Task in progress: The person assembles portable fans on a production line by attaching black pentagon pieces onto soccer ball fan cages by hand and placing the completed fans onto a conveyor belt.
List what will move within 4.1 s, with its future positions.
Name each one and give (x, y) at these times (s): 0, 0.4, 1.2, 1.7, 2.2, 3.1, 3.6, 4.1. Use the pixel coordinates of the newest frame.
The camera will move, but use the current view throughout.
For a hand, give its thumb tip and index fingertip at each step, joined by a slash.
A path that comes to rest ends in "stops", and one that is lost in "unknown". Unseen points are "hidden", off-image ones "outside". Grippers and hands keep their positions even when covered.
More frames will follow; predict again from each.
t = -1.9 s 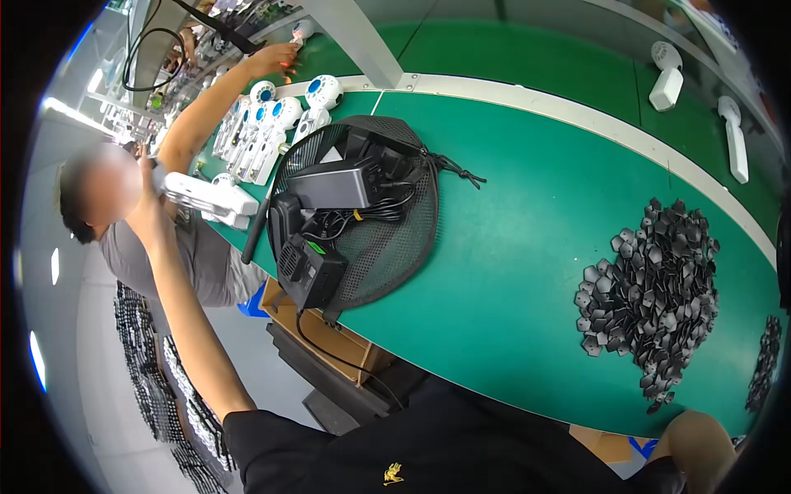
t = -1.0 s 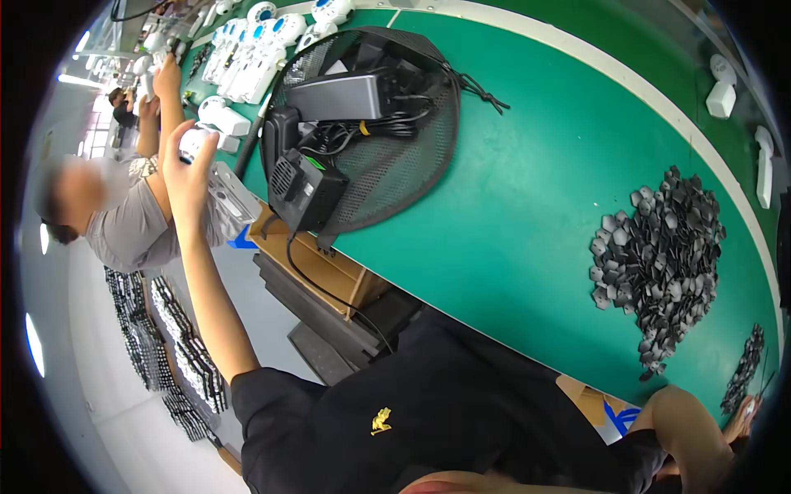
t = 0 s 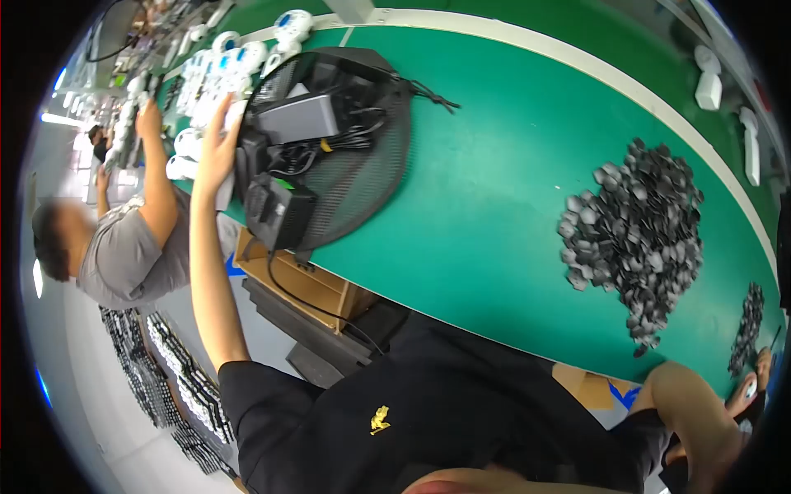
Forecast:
white handheld fan: (708, 79) (708, 79) (708, 79) (708, 79) (708, 79) (763, 154) (746, 267) (742, 274)
white handheld fan: (751, 146) (751, 146) (751, 146) (751, 146) (751, 146) (765, 160) (761, 268) (757, 273)
left hand: (239, 118)/(233, 96) (205, 164)/(196, 146) unknown

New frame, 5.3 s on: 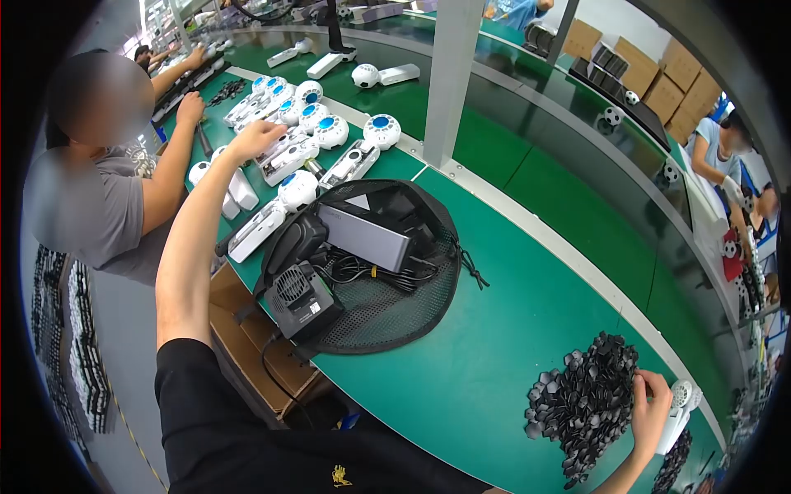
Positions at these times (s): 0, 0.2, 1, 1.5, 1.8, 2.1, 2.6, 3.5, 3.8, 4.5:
white handheld fan: hidden hidden (231, 87) (580, 306) (564, 340) (552, 351) (559, 360) (550, 369) (541, 373) (533, 375)
black pentagon piece: hidden hidden hidden (664, 341) (637, 343) (601, 344) (583, 347) (557, 355) (547, 358) (535, 353)
left hand: (283, 133)/(281, 132) (268, 138)/(267, 126) (228, 74)/(224, 63) (579, 249)/(603, 270) (576, 284)/(588, 318) (569, 299)/(576, 308) (585, 348)/(582, 301) (586, 327)/(579, 320) (574, 316)/(575, 334) (563, 304)/(573, 327)
right hand: (643, 377)/(642, 376) (644, 381)/(643, 381) (656, 366)/(652, 369) (668, 341)/(663, 330) (643, 339)/(643, 315) (605, 346)/(604, 327) (585, 354)/(593, 334) (587, 352)/(593, 346) (589, 344)/(595, 339) (567, 367)/(579, 345)

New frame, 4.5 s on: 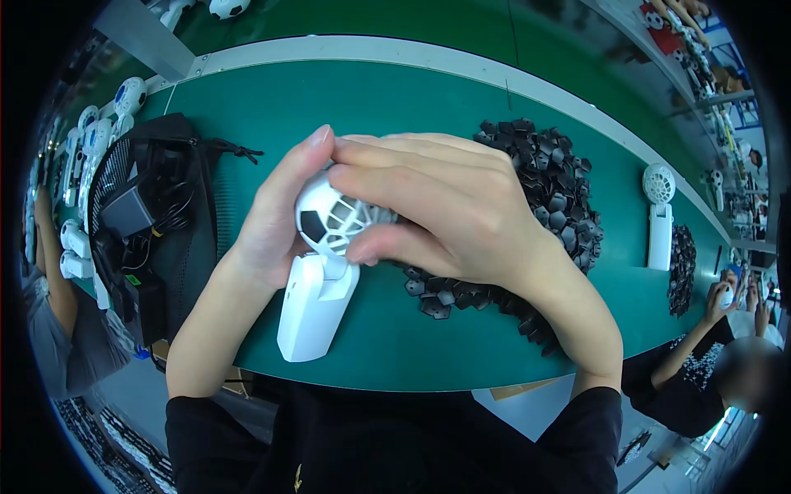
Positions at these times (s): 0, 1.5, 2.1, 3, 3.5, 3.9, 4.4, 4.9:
white handheld fan: (328, 259) (319, 247) (320, 249) (316, 253) (280, 267) (279, 268) (281, 273) (284, 272)
black pentagon piece: (311, 225) (268, 223) (270, 231) (286, 232) hidden hidden hidden hidden
black pentagon piece: hidden hidden (352, 141) (342, 159) hidden hidden hidden hidden
black pentagon piece: hidden hidden hidden hidden (375, 187) (361, 194) (341, 205) (350, 217)
left hand: (311, 123)/(375, 145) (277, 124)/(348, 122) (269, 129)/(356, 112) (278, 154)/(332, 141) (247, 111)/(320, 117) (282, 122)/(334, 133) (307, 135)/(353, 159) (302, 137)/(352, 146)
right hand: (359, 228)/(353, 179) (499, 114)/(508, 111) (387, 145)/(366, 117) (447, 179)/(454, 166) (404, 193)/(405, 196) (381, 195)/(344, 189) (350, 224)/(321, 199) (367, 220)/(349, 214)

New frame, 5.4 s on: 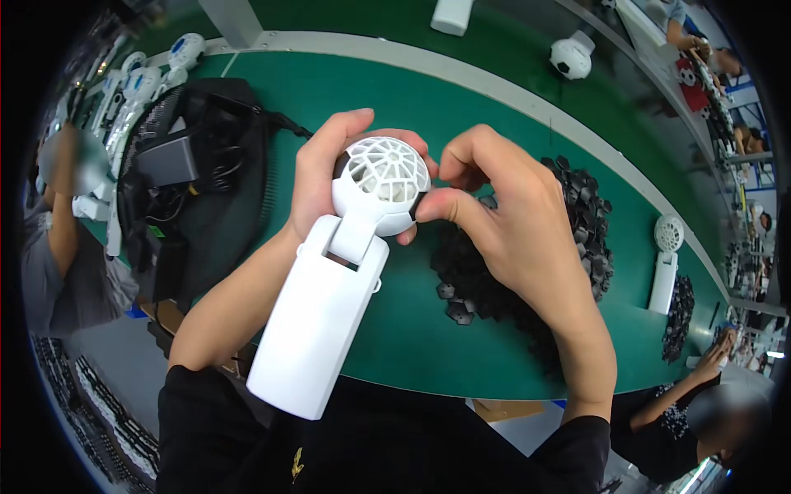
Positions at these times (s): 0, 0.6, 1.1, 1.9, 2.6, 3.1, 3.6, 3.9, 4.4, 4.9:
white handheld fan: (344, 257) (350, 144) (107, 80) hidden hidden hidden hidden hidden hidden hidden
white handheld fan: (452, 14) (452, 14) (452, 14) (452, 14) (586, 35) (422, 77) (378, 221) (389, 253) (423, 239) (416, 247)
black pentagon piece: hidden hidden hidden hidden hidden hidden hidden hidden (536, 142) (456, 191)
left hand: (362, 108)/(420, 145) (363, 204)/(408, 152) (112, 93)/(102, 100) (115, 118)/(108, 114) (159, 41)/(181, 17) outside (422, 108)/(458, 126) (416, 146)/(465, 161) (438, 136)/(467, 161) (442, 150)/(481, 175)
right hand: (431, 210)/(455, 173) (391, 310)/(404, 135) outside (661, 145)/(656, 138) (542, 42)/(565, 31) (519, 194)/(543, 150) (535, 202)/(532, 196) (577, 133)/(557, 124) (550, 135)/(518, 126) (498, 198)/(483, 183)

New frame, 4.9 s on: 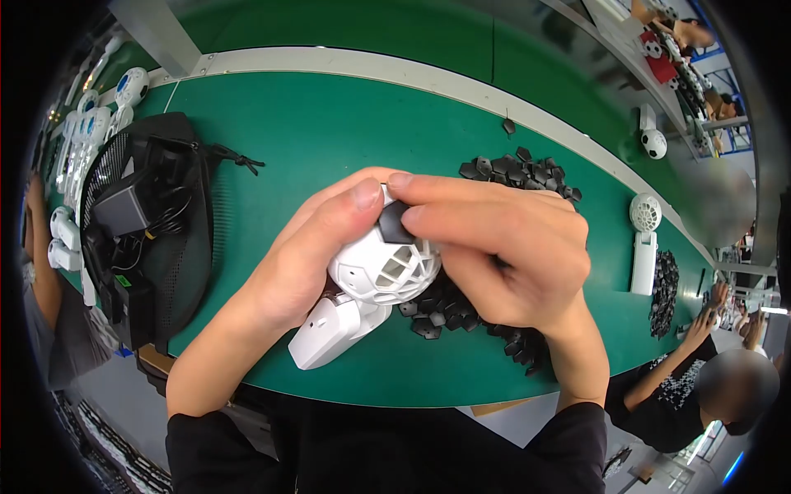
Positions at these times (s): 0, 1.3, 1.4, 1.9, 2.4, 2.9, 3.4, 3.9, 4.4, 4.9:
white handheld fan: (362, 287) (355, 290) (351, 295) (326, 289) (323, 299) (326, 324) (347, 264) (351, 244) (355, 262) (322, 197)
black pentagon piece: (395, 222) (335, 240) (322, 249) hidden hidden hidden (329, 188) (358, 154) hidden hidden
black pentagon piece: hidden (384, 203) (370, 210) hidden hidden hidden hidden hidden hidden hidden
black pentagon piece: hidden hidden hidden hidden (385, 227) (371, 273) hidden hidden hidden hidden
black pentagon piece: (508, 126) (508, 126) (508, 126) (508, 126) (508, 126) (508, 126) (476, 150) (409, 204) (404, 216) hidden
left hand: (371, 179)/(427, 195) (315, 223)/(389, 156) (331, 264)/(381, 171) (243, 177)/(346, 172) (257, 150)/(340, 150) (207, 229)/(321, 218) (305, 168)/(356, 156) (351, 152)/(364, 136) (401, 237)/(386, 152) (341, 145)/(304, 80)
right hand: (447, 222)/(424, 212) (437, 231)/(402, 202) (456, 234)/(405, 214) (450, 205)/(461, 192) (401, 237)/(413, 209) (374, 276)/(408, 244) (512, 125)/(518, 122) (421, 205)/(413, 158) (419, 185)/(410, 167) (348, 288)/(356, 164)

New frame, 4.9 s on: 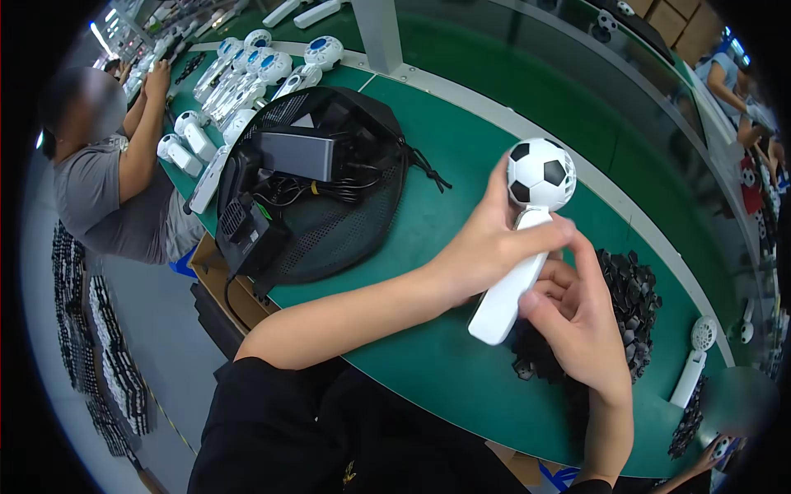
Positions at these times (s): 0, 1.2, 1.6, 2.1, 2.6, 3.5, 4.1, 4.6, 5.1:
white handheld fan: (525, 237) (377, 84) stops
white handheld fan: hidden hidden hidden hidden (211, 68) (216, 64) (178, 58) (523, 252) (561, 308)
left hand: (561, 210)/(528, 145) (349, 68)/(383, 48) (234, 97)/(232, 88) (238, 86)/(236, 84) (227, 90)/(221, 83) (226, 73)/(219, 74) (165, 59)/(187, 46) (454, 149)/(542, 154) (561, 226)/(576, 280)
right hand: (524, 305)/(549, 224) (609, 330)/(599, 315) (611, 309)/(604, 294) (610, 292)/(603, 278) (616, 281)/(609, 272) (645, 262)/(636, 251) (649, 264)/(647, 250) (614, 261)/(619, 254) (616, 267)/(615, 253)

